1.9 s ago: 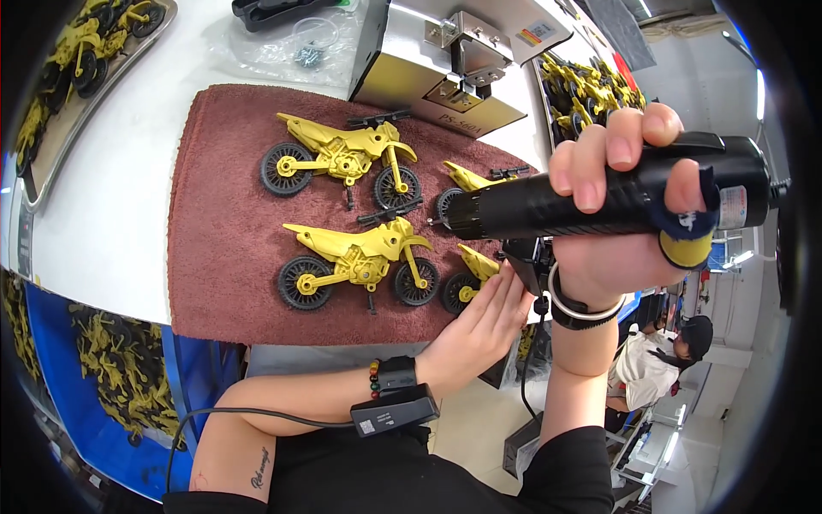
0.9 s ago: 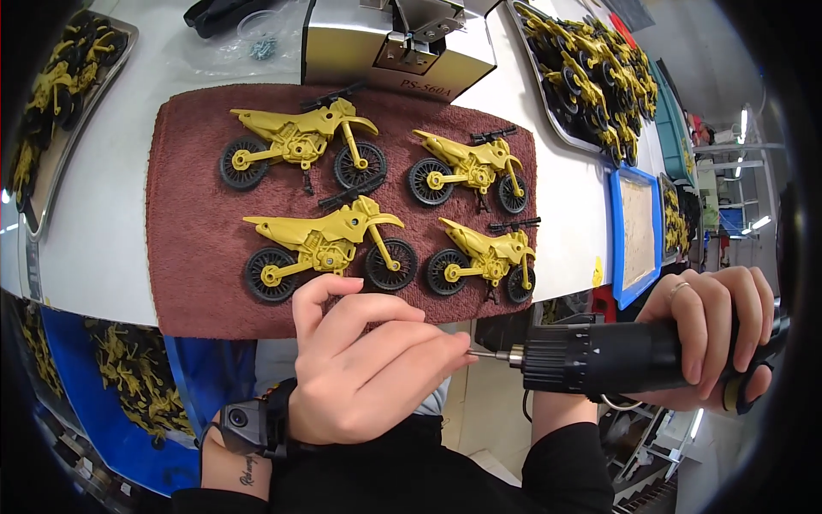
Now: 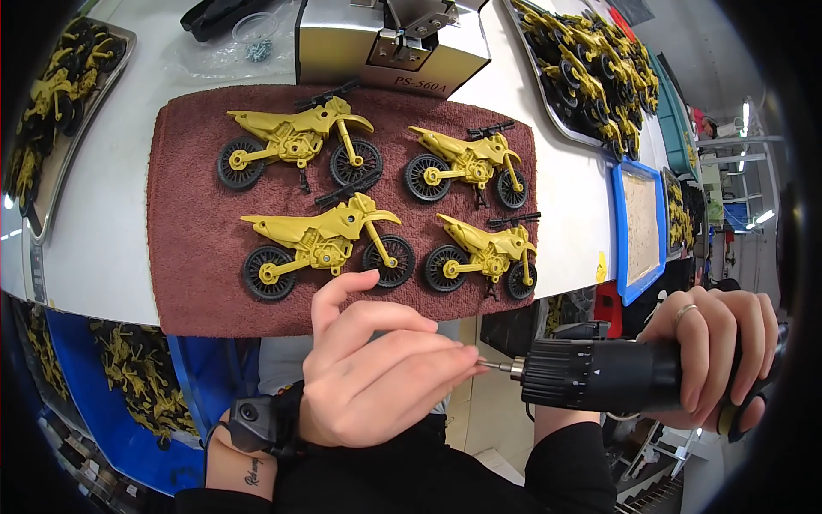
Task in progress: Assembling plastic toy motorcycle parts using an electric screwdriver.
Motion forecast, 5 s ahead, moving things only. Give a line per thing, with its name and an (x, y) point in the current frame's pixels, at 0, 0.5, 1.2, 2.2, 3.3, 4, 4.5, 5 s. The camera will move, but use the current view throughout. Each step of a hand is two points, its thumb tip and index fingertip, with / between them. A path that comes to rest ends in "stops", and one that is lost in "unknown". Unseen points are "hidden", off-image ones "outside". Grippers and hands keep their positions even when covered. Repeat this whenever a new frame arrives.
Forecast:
black electric screwdriver: (636, 375) (648, 275) (621, 229) (680, 97) (449, 326) (595, 232) (560, 214) (354, 353)
left hand: (464, 366)/(462, 357) (511, 366)/(537, 338) (506, 332)/(532, 276) (513, 346)/(543, 295) (327, 275)/(322, 221) (248, 268)/(205, 203) (227, 216)/(211, 199) (425, 298)/(395, 217)

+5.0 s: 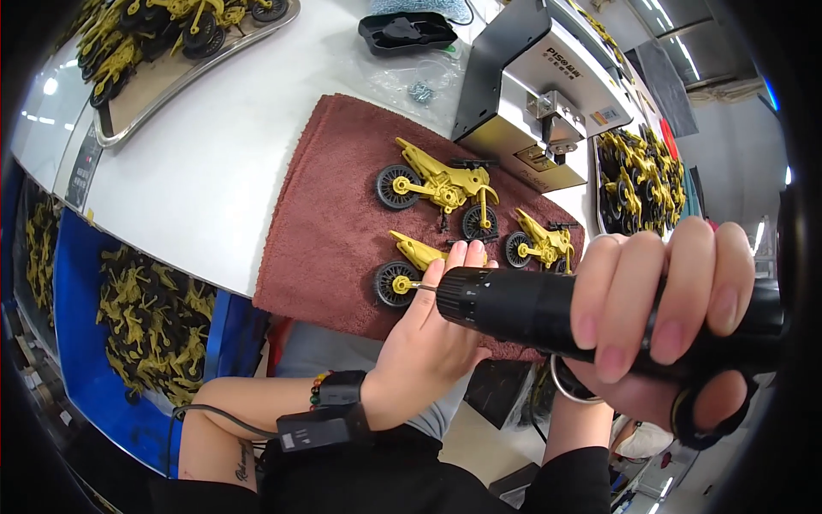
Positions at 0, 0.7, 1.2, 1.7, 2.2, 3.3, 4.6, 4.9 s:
black electric screwdriver: (604, 319) (567, 355) (681, 258) (687, 133) (680, 175) (604, 201) (686, 135) (680, 174)
left hand: (484, 336)/(489, 270) (476, 313)/(491, 265) (469, 319)/(488, 277) unknown
right hand: (723, 408)/(719, 295) (591, 482)/(625, 352) unknown

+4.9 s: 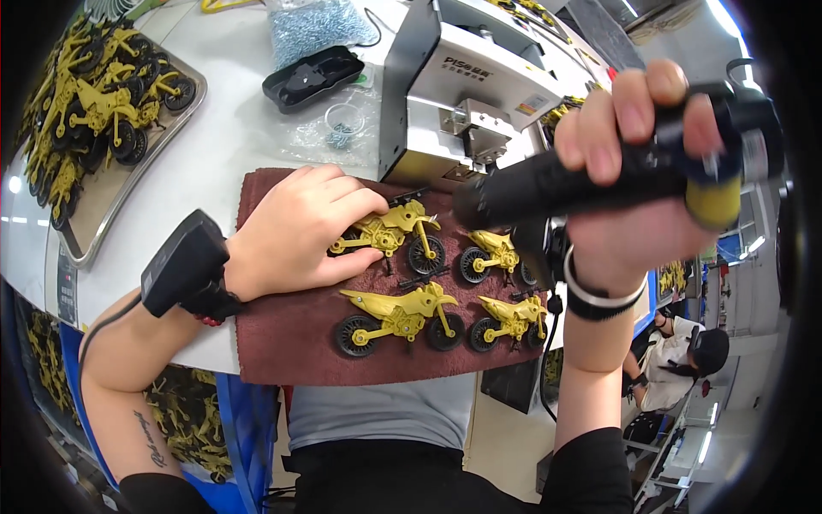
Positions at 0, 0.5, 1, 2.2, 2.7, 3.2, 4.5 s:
black electric screwdriver: (616, 164) (505, 184) (501, 192) (532, 152) (629, 170) (603, 132) (608, 232)
left hand: (368, 250)/(373, 214) (369, 253)/(380, 217) (365, 254)/(372, 218) (371, 254)/(380, 220) (376, 255)/(383, 218) (372, 255)/(379, 218) (380, 258)/(392, 221)
right hand: (720, 138)/(675, 97) (604, 178)/(547, 124) (534, 204)/(528, 133) (584, 124)/(539, 88) (758, 161)/(731, 132) (707, 96)/(671, 72) (701, 286)/(681, 192)

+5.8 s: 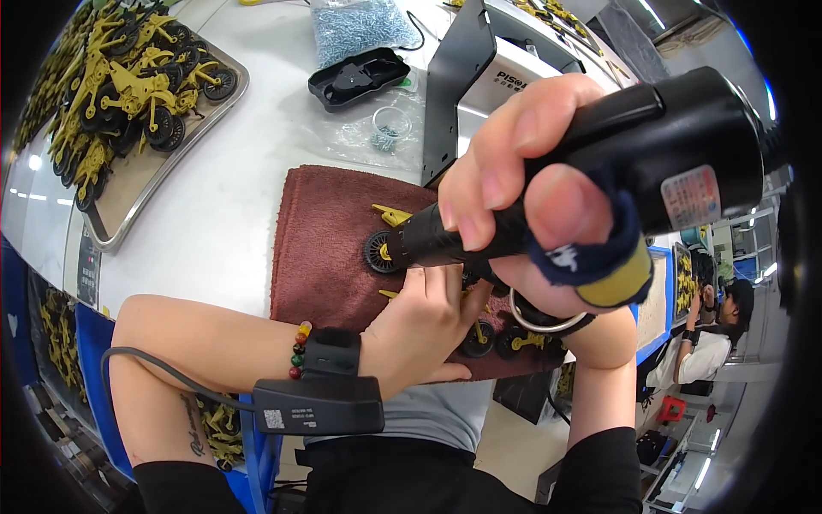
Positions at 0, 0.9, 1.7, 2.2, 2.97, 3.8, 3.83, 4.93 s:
black electric screwdriver: (565, 182) (671, 148) (555, 122) (556, 129) (542, 138) (540, 132) (540, 131) (644, 413)
left hand: (458, 374)/(475, 284) (466, 365)/(490, 261) stops
right hand: (547, 204)/(523, 124) (749, 131)/(715, 92) (586, 59)/(541, 56) (584, 75)/(540, 53) (568, 97)/(521, 55) (588, 71)/(543, 45) (589, 74)/(546, 46) (730, 437)/(737, 406)

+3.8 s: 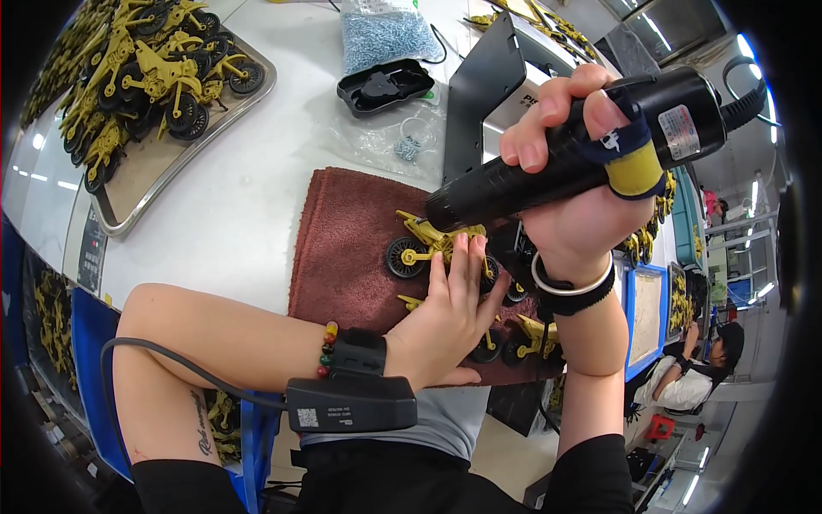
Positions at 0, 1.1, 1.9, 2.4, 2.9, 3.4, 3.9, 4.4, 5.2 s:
black electric screwdriver: (568, 157) (641, 415) (634, 428) (627, 440) (657, 296) (570, 154) (548, 141) (554, 128) (641, 358)
left hand: (476, 370)/(497, 274) (523, 390)/(516, 409) (508, 415)/(515, 406) (520, 393)/(528, 386) (495, 403)/(553, 329) (478, 372)/(502, 275) unknown
right hand: (614, 111)/(578, 81) (724, 434)/(729, 408) (721, 449)/(722, 424) (681, 499)/(696, 475) unknown

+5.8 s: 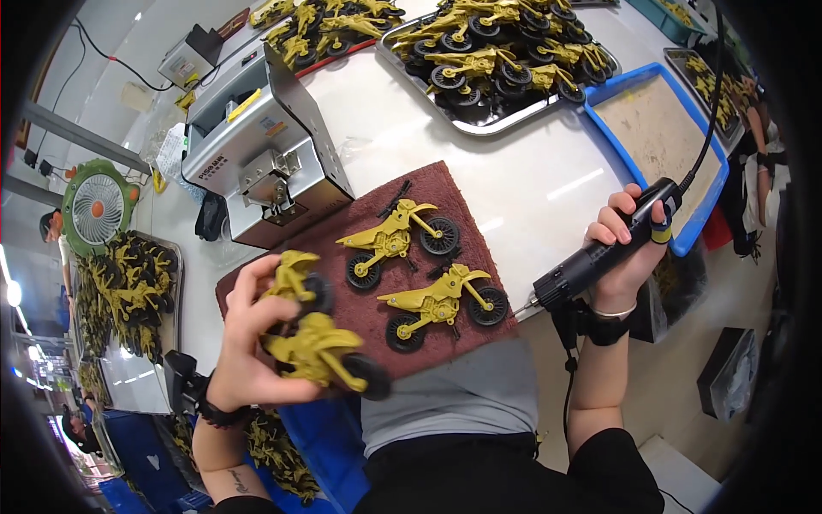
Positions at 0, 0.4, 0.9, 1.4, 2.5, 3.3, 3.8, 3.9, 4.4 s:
black electric screwdriver: (604, 251) (604, 252) (605, 253) (617, 243) stops
yellow toy motorcycle: (290, 285) (396, 244) (353, 260) (230, 438) hidden hidden hidden hidden hidden
yellow toy motorcycle: (319, 352) (434, 307) (397, 326) (245, 458) hidden hidden hidden hidden hidden
yellow toy motorcycle: (392, 240) (392, 240) (365, 256) hidden hidden hidden hidden hidden hidden
yellow toy motorcycle: (439, 305) (439, 305) (416, 312) hidden hidden hidden hidden hidden hidden
yellow toy motorcycle: hidden hidden hidden hidden (124, 309) (129, 285) (124, 283) (125, 283) (140, 280)
left hand: (322, 379)/(302, 319) (422, 329)/(411, 277) (381, 354)/(363, 299) (263, 468)/(232, 450) (141, 315)/(105, 290) (150, 301)/(126, 279) (140, 292)/(118, 288) (133, 283)/(117, 285) (152, 272)/(142, 276)

